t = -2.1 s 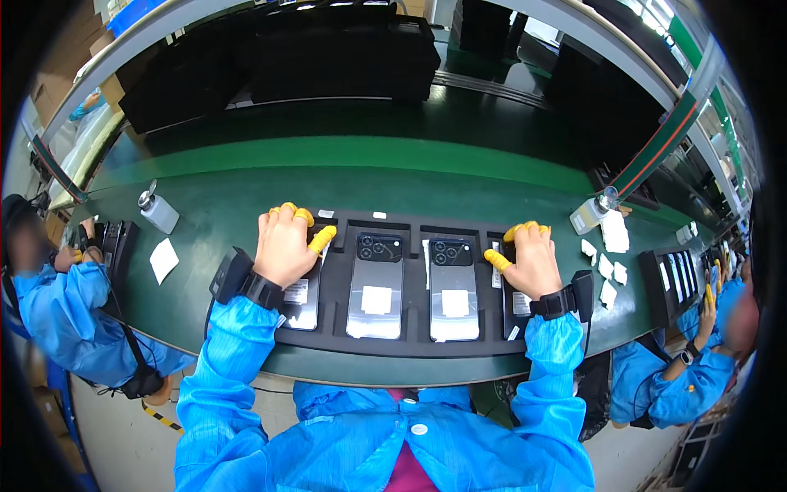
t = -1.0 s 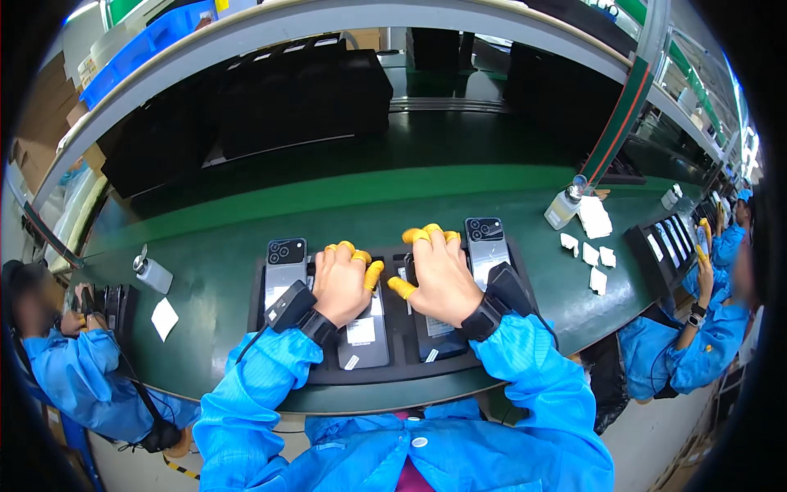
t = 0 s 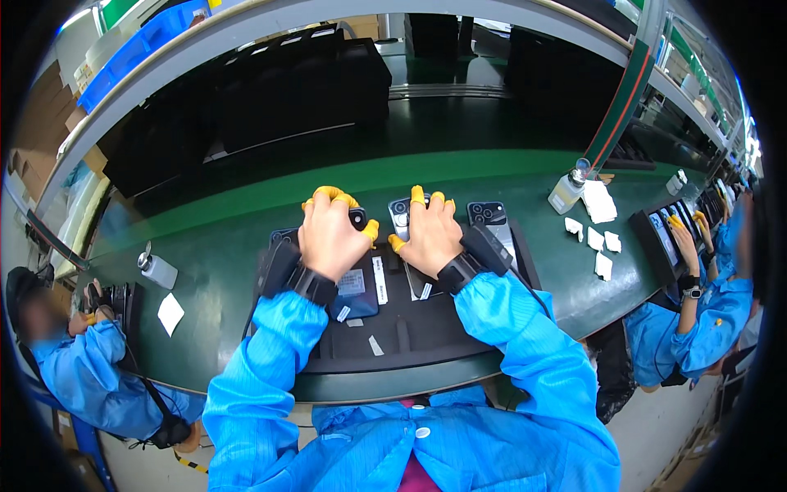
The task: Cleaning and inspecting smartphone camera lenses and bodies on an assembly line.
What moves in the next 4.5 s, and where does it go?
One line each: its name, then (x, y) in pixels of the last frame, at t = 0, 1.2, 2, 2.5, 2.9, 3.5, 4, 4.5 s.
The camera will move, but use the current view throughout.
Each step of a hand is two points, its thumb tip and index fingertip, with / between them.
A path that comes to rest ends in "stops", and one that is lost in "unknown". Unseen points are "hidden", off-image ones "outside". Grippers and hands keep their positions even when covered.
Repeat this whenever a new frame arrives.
blue-gray smartphone: (413, 246) (430, 246) stops
clear protective films: hidden (498, 249) (432, 252) (355, 235) (353, 269) (334, 216) (288, 279) (296, 282)
left hand: (367, 225)/(350, 210) (485, 336)/(492, 295) (438, 369)/(451, 335) (437, 381)/(447, 329) (361, 383)/(372, 355) (376, 359)/(370, 309) (341, 407)/(344, 368) (297, 392)/(293, 360)
right hand: (395, 242)/(418, 203) (513, 263)/(508, 263) (435, 283)/(434, 276) (370, 274)/(363, 262) (358, 313)/(357, 298) (329, 204)/(324, 191) (289, 330)/(290, 310) (302, 332)/(301, 312)

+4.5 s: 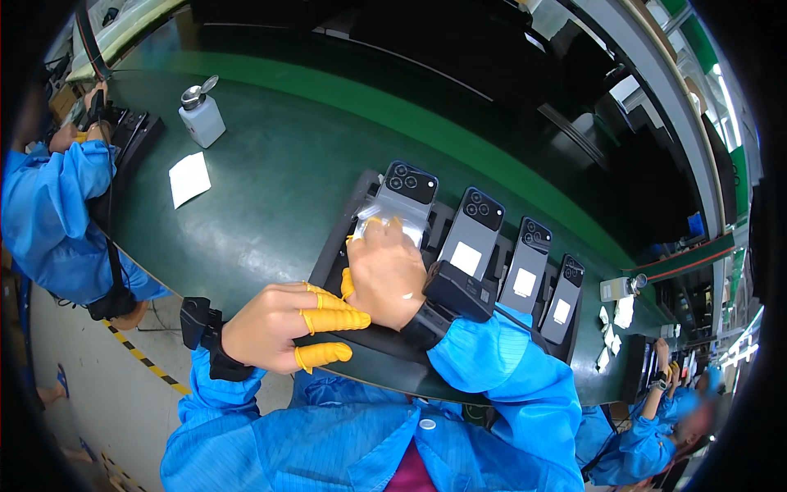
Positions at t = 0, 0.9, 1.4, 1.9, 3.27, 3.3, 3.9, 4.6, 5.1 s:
clear protective films: (375, 221) (571, 206) (583, 417) (503, 430) hidden hidden hidden hidden hidden
folded white wipe: (604, 315) (604, 315) (604, 315) (604, 315) (602, 319) (603, 318) (634, 286) (571, 289) (540, 292)
left hand: (344, 359)/(358, 321) (386, 319)/(387, 265) (353, 295)/(361, 252) (347, 293)/(363, 252) (359, 356)/(354, 318) (358, 355)/(353, 318) (281, 234)/(270, 150) (497, 379)/(526, 365) (503, 381)/(526, 367)
right hand: (352, 278)/(363, 257) (653, 242)/(628, 210) (582, 432)/(591, 434) (498, 414)/(492, 413) (610, 326)/(608, 312) (609, 328)/(608, 313) (631, 297)/(632, 286) (574, 303)/(577, 289) (542, 311)/(544, 292)

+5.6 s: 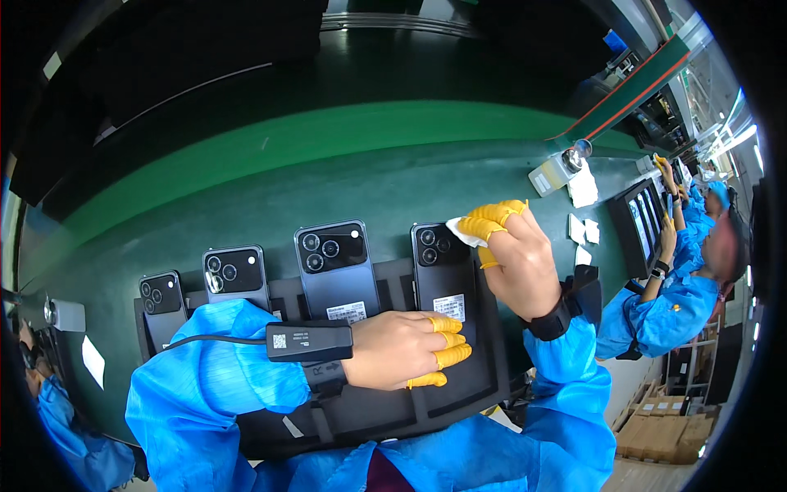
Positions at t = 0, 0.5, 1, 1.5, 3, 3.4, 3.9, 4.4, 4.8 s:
folded white wipe: (465, 230) (441, 269) (450, 243) (440, 286) (469, 258) (478, 251) (446, 229) (426, 247) (450, 208)
right hand: (489, 249)/(474, 230) (474, 278)/(465, 272) (471, 253)/(459, 245) (466, 289)/(443, 279) (490, 281)/(478, 258) (487, 287)/(475, 266) (468, 253)/(452, 233) (449, 285)/(431, 261) (469, 226)/(456, 207)

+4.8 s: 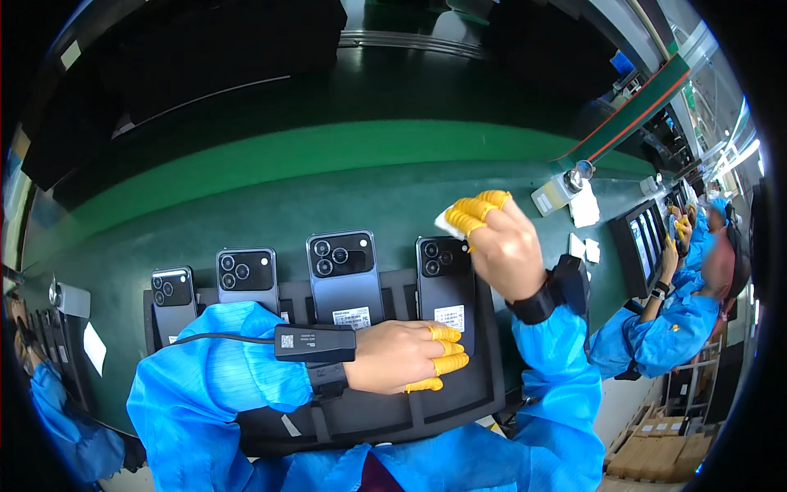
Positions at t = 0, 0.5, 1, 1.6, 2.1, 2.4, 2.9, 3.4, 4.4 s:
blue-gray smartphone: (346, 294) (346, 294) (346, 294) (346, 294) (346, 294) (346, 294) (346, 294) (365, 298) (384, 291)
folded white wipe: (451, 223) (496, 254) (463, 288) (478, 242) (460, 292) (481, 267) (346, 236) (360, 244) (384, 257)
left hand: (440, 387)/(462, 358) (437, 389)/(463, 357) (441, 386)/(465, 355) (442, 383)/(463, 353) (441, 383)/(465, 354) (442, 384)/(468, 354) (361, 381)/(394, 346) (377, 376)/(396, 347) (372, 365)/(397, 346)
right hand: (469, 239)/(457, 221) (516, 272)/(504, 255) (482, 313)/(465, 291) (500, 261)/(490, 249) (479, 315)/(469, 302) (496, 293)/(481, 277) (383, 253)/(366, 240) (384, 269)/(374, 261) (406, 277)/(400, 273)

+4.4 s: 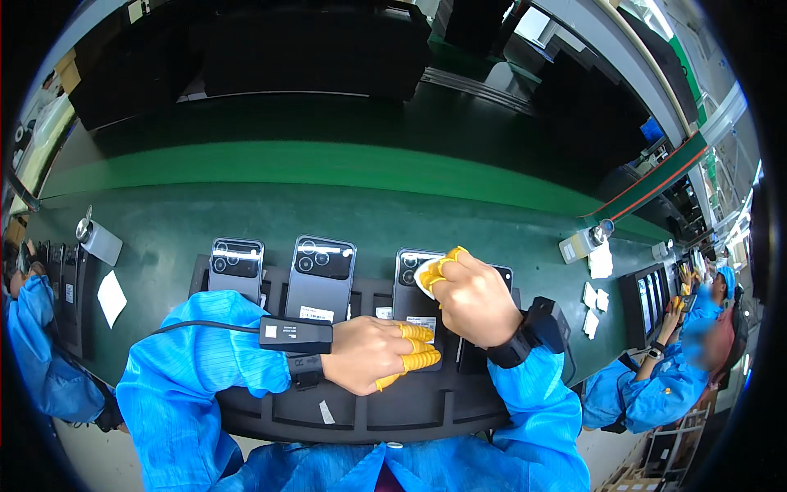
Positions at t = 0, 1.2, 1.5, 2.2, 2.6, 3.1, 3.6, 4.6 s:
folded white wipe: (427, 276) (413, 291) (418, 261) (464, 244) (446, 260) (434, 255) (436, 258) (400, 277)
left hand: (392, 373)/(419, 359) (399, 376)/(419, 358) (401, 376)/(427, 358) (402, 371)/(426, 355) (397, 372)/(423, 356) (402, 376)/(405, 361) (405, 374)/(406, 360) (404, 371)/(438, 357)
right hand: (443, 297)/(439, 292) (431, 311)/(427, 309) (441, 278)/(426, 265) (480, 260)/(471, 250) (451, 284)/(450, 279) (459, 271)/(446, 254) (456, 276)/(446, 262) (418, 295)/(406, 286)

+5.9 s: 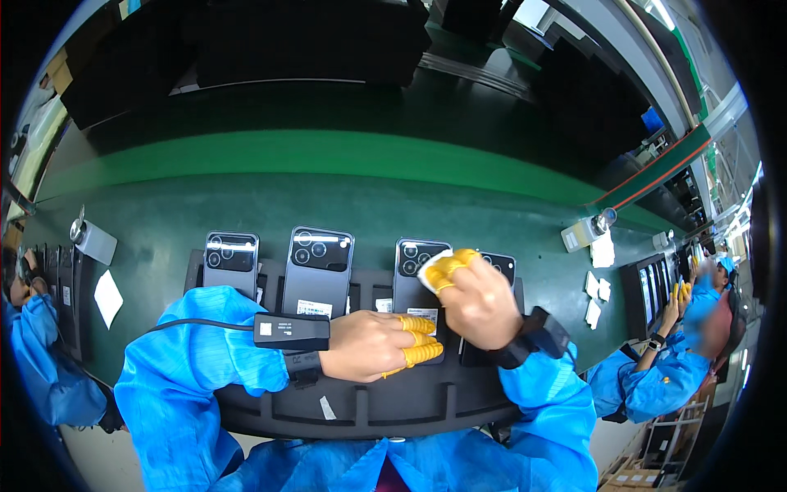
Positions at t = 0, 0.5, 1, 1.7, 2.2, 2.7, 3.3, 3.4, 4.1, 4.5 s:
blue-gray smartphone: (230, 282) (230, 282) (230, 282) (230, 282) (230, 282) (302, 277) (319, 290) stops
blue-gray smartphone: (316, 288) (316, 288) (316, 288) (316, 288) (316, 288) (395, 277) (410, 283) stops
blue-gray smartphone: (421, 300) (421, 300) (421, 300) (421, 300) (421, 300) (482, 276) (493, 260) stops
blue-gray smartphone: (491, 305) (491, 305) (491, 305) (491, 305) (491, 305) (531, 288) (540, 266) stops
black foam tray: (366, 348) (366, 348) (366, 348) (366, 348) (366, 348) (426, 339) (430, 344) stops
folded white wipe: (434, 271) (436, 248) (433, 248) (469, 279) (474, 241) (516, 243) (388, 234) (394, 235) (430, 268) (407, 246)
left hand: (410, 366)/(422, 352) (403, 365)/(419, 354) (404, 369)/(430, 352) (400, 364)/(412, 353) (402, 363)/(415, 351) (473, 342)/(483, 324) (392, 357)/(430, 321) (389, 357)/(430, 321) stops
right hand: (444, 298)/(440, 288) (444, 275)/(445, 271) (447, 270)/(443, 257) (482, 300)/(476, 289) (483, 256)/(480, 252) (536, 264)/(528, 247) (408, 256)/(403, 248) (412, 259)/(408, 252) (447, 289)/(442, 282) (437, 259)/(423, 248)

